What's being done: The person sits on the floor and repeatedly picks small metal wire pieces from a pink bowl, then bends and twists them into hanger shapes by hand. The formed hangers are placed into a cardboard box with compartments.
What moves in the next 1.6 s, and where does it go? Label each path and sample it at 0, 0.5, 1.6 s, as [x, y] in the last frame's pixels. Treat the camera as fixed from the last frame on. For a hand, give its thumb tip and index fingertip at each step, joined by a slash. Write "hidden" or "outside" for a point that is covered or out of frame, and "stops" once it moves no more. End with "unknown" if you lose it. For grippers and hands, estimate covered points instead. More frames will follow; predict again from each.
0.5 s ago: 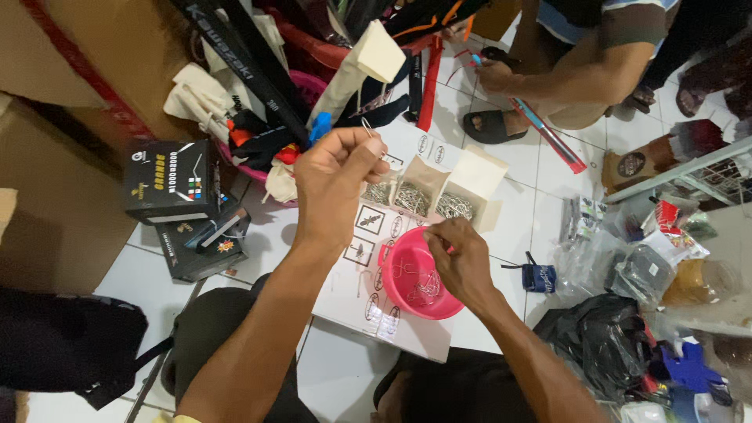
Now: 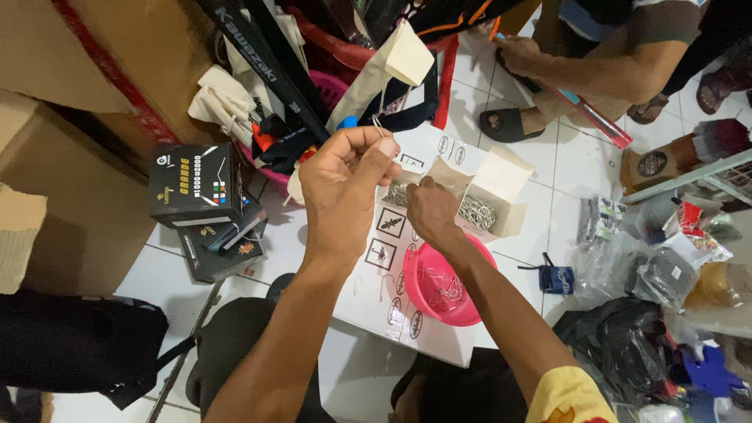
small silver wire hook: [378, 123] [399, 134] [420, 150]
left hand: [390, 144]/[387, 147] [413, 155]/[409, 152] [429, 168]/[424, 166]
right hand: [411, 198]/[414, 200] [456, 290]/[452, 286] [443, 267]/[438, 262]

